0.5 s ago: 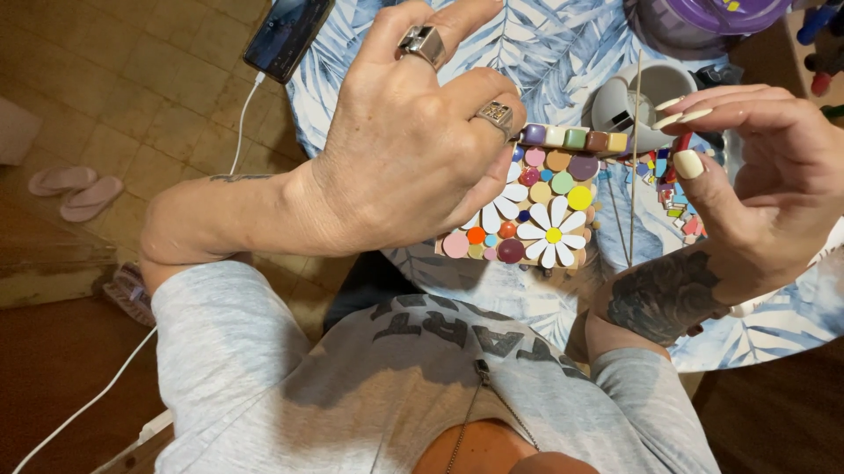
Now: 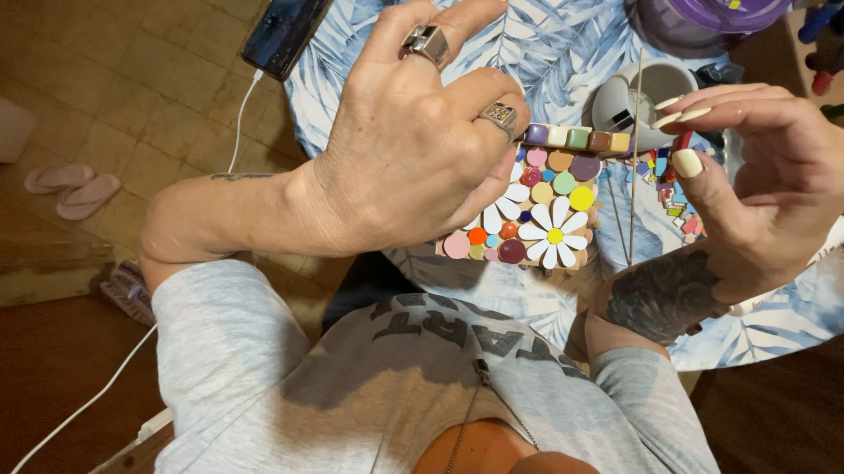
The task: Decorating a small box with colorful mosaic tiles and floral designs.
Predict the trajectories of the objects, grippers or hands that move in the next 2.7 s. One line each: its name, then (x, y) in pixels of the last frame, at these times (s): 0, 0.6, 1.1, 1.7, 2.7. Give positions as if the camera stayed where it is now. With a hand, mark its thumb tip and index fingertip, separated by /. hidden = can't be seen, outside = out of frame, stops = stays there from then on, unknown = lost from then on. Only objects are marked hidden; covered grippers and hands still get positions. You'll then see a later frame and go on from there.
small red mosaic tile: (683, 141) (681, 140) (668, 139) (670, 137) (656, 142)
left hand: (495, 134)/(486, 139) (502, 153)/(498, 124) (492, 146)/(455, 146) (490, 143)/(453, 146) (457, 145)/(437, 130)
right hand: (678, 145)/(705, 121) (672, 144)/(703, 121) (658, 143)/(684, 120) (657, 142)/(683, 119) (657, 142)/(676, 123)

